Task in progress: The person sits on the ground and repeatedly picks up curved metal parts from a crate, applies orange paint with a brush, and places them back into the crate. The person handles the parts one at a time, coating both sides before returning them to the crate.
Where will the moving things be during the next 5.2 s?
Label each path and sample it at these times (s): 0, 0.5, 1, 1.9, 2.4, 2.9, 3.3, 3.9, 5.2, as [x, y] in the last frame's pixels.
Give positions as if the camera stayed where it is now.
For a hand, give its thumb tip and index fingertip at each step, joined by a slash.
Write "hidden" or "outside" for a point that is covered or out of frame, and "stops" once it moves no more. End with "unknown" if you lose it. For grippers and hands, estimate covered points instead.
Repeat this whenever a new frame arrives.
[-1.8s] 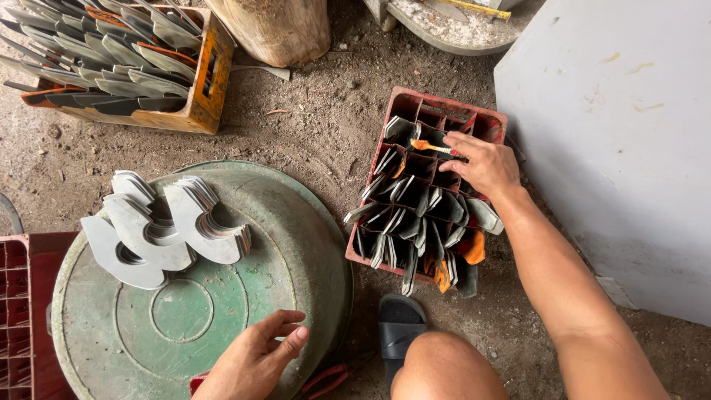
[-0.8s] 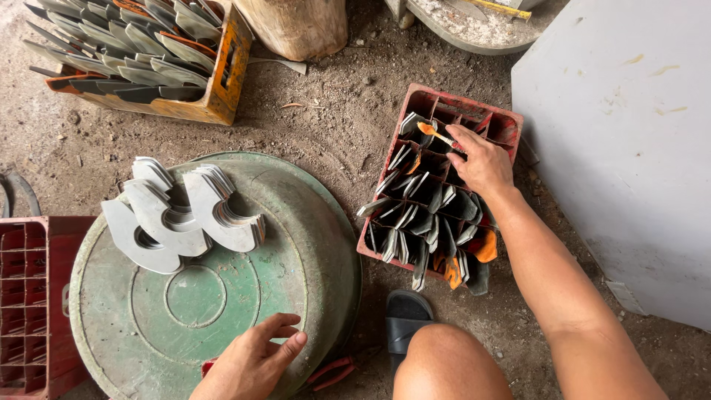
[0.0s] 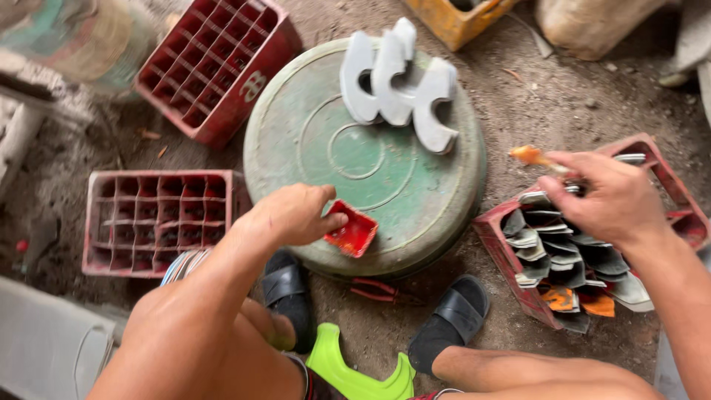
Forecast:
toothbrush with orange-stained bristles: [559, 168] [340, 230] [415, 117] [479, 93] [376, 201] [444, 180] [401, 191] [481, 155] [376, 190]
small red square plastic cup: [350, 229] [322, 236] [322, 206] stops
small stack of curved gray metal plates: hidden hidden [437, 86] [431, 105] [299, 182] [320, 224] [325, 231] [297, 213] [333, 248]
single curved gray metal plate: hidden hidden hidden hidden hidden [366, 192] [393, 193] [417, 194] [373, 222]
left hand: [343, 220]/[327, 199] [291, 240]/[274, 223] [269, 246]/[260, 222] [274, 241]/[268, 224] [309, 202]/[324, 197] [305, 251]/[324, 222] [327, 248]/[326, 240] [311, 230]/[303, 236] [340, 267]/[331, 269]
right hand: [545, 184]/[553, 158] [352, 264]/[362, 202] [399, 154]/[423, 134] [441, 124]/[457, 119] [338, 219]/[346, 201] [391, 194]/[390, 199] [356, 215]/[369, 224] [441, 170]/[454, 171] [392, 199]/[387, 194]

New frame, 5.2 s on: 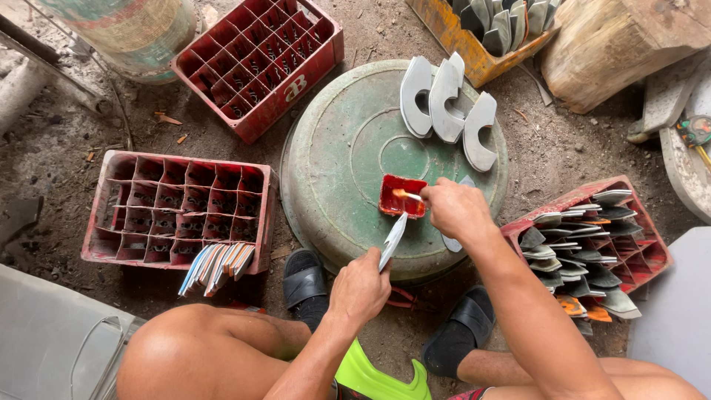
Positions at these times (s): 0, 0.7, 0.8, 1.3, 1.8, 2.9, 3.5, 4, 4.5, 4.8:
toothbrush with orange-stained bristles: [418, 198] [414, 209] [415, 205] [567, 146] [386, 231] [416, 218] [447, 234] [445, 215] [400, 263] [400, 265]
small stack of curved gray metal plates: [392, 241] [373, 258] [367, 256] [338, 207] [361, 220] [364, 218] [361, 219] [372, 222] stops
left hand: [388, 261]/[376, 264] [371, 275]/[358, 280] [367, 272]/[352, 277] [331, 235]/[352, 252] [325, 248]/[371, 258] [324, 249]/[370, 264] [320, 247]/[365, 266] [330, 246]/[377, 266] [306, 265]/[380, 270] [302, 256]/[379, 265]
right hand: [433, 207]/[426, 203] [431, 213]/[425, 209] [434, 212]/[428, 211] [587, 171]/[554, 158] [403, 255]/[399, 231] [428, 242]/[430, 219] [460, 257]/[455, 235] [458, 242]/[455, 220] [427, 276]/[415, 257] [426, 278]/[416, 256]

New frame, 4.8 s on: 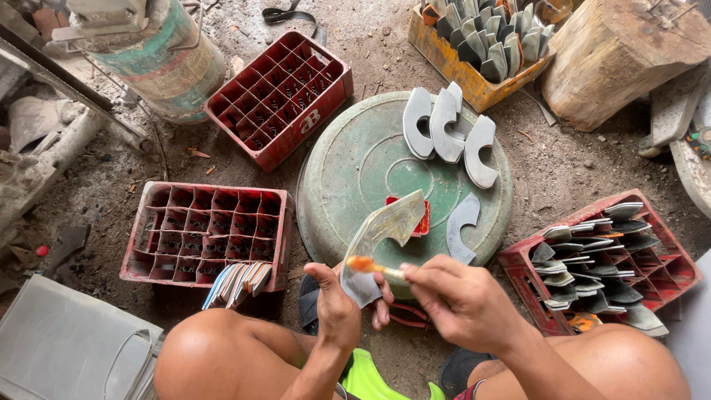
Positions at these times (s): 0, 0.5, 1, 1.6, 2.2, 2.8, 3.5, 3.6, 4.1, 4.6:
toothbrush with orange-stained bristles: [393, 272] [398, 246] [408, 221] [469, 187] [480, 183] [476, 181] [444, 203] [473, 183] [442, 224] [415, 245]
small stack of curved gray metal plates: [371, 238] [366, 234] [364, 233] [409, 213] [415, 204] [421, 211] [420, 211] [421, 211] [408, 209] [408, 198]
left hand: [305, 269]/[378, 277] [317, 262]/[376, 274] [328, 259]/[375, 273] [392, 260]/[369, 229] [400, 251]/[378, 221] [402, 262]/[382, 234] [399, 263]/[378, 231] [400, 264]/[379, 233] [361, 253]/[368, 230] [357, 240]/[355, 186]
right hand: [419, 284]/[407, 264] [415, 270]/[410, 245] [419, 249]/[418, 228] [497, 209]/[482, 188] [497, 218]/[491, 193] [501, 205]/[494, 179] [463, 231]/[459, 207] [486, 209]/[485, 187] [467, 250]/[456, 229] [447, 265]/[432, 241]

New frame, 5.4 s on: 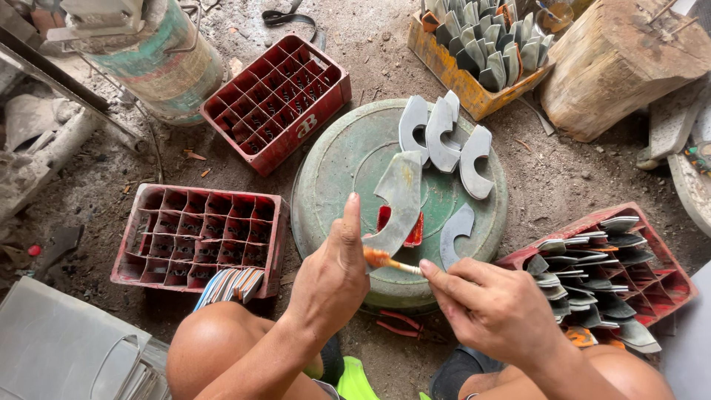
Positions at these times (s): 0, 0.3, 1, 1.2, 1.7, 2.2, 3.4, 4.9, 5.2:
toothbrush with orange-stained bristles: [405, 267] [498, 203] [452, 217] [440, 202] [418, 237] [425, 239] [463, 207] [433, 235] [463, 223]
small red square plastic cup: [401, 227] [401, 227] [401, 227] [401, 227] [401, 227] [402, 236] [412, 239] stops
small stack of curved gray metal plates: [402, 209] [407, 220] [407, 227] [381, 234] [341, 227] [335, 227] [389, 259] [383, 255] [381, 252]
left hand: [357, 254]/[348, 199] [352, 258]/[358, 205] [433, 296]/[411, 230] [400, 271]/[391, 238] [363, 258]/[355, 231] [358, 262]/[351, 232] [384, 301]/[408, 269] [387, 300]/[401, 265] [386, 298]/[401, 263]
right hand: [436, 288]/[423, 262] [495, 237]/[497, 215] [406, 264]/[428, 265] [434, 233]/[441, 217] [428, 242]/[429, 236] [438, 250]/[438, 242] [468, 232]/[470, 207] [443, 260]/[441, 232] [473, 253]/[472, 230]

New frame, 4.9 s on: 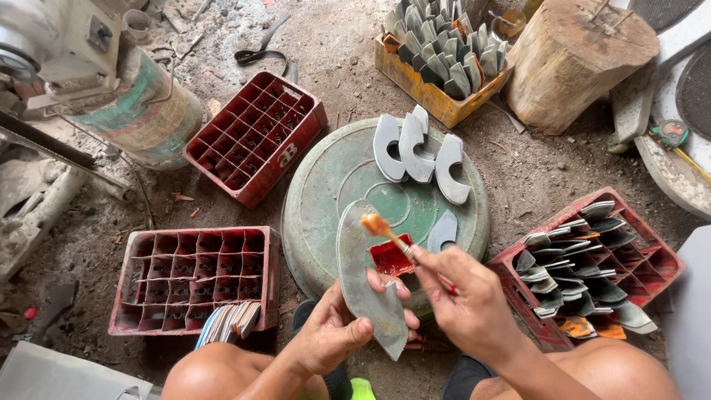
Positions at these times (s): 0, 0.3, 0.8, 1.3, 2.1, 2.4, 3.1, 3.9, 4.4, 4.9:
toothbrush with orange-stained bristles: [408, 251] [435, 237] [432, 242] [435, 237] [435, 222] [422, 256] [408, 267] [475, 219] [496, 263] [435, 239]
small stack of curved gray metal plates: [360, 278] [358, 275] [381, 259] [386, 256] [397, 263] [388, 252] [382, 247] [385, 258] [363, 278] [376, 283]
left hand: [367, 323]/[380, 285] [366, 321]/[380, 283] [340, 298]/[356, 265] [335, 295]/[355, 261] [333, 298]/[359, 267] [334, 291]/[354, 258] [336, 291]/[351, 258] [328, 294]/[352, 264] [358, 312]/[380, 287] [365, 313]/[394, 290]
right hand: [421, 275]/[415, 248] [448, 264]/[443, 242] [459, 261]/[452, 242] [457, 262]/[451, 244] [455, 245]/[451, 227] [442, 273]/[435, 255] [437, 276]/[428, 258] [445, 250]/[457, 218] [462, 283]/[464, 260] [447, 258]/[448, 248]

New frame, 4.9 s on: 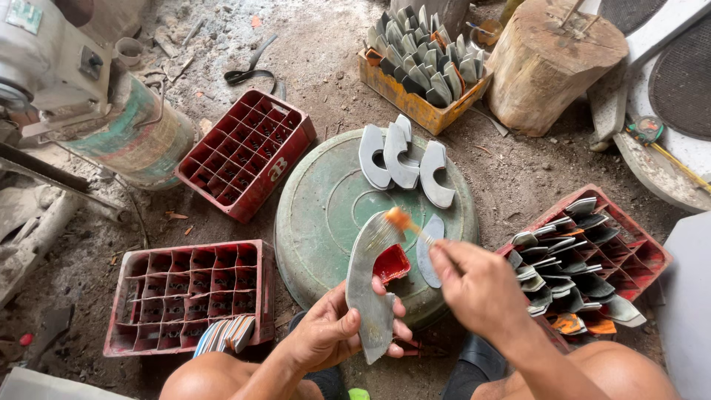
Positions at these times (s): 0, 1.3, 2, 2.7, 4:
toothbrush with orange-stained bristles: [422, 236] [706, 303] [628, 250] [623, 245] [643, 237]
small stack of curved gray metal plates: [366, 280] [693, 266] [635, 241] [628, 237] hidden
left hand: [355, 309]/[384, 287] [626, 284]/[624, 313] [458, 294]/[460, 307] [455, 319]/[455, 327] [442, 312]/[441, 312]
right hand: [434, 254]/[436, 245] [698, 298]/outside [621, 248]/[639, 237] [611, 244]/[633, 235] [612, 243]/[646, 224]

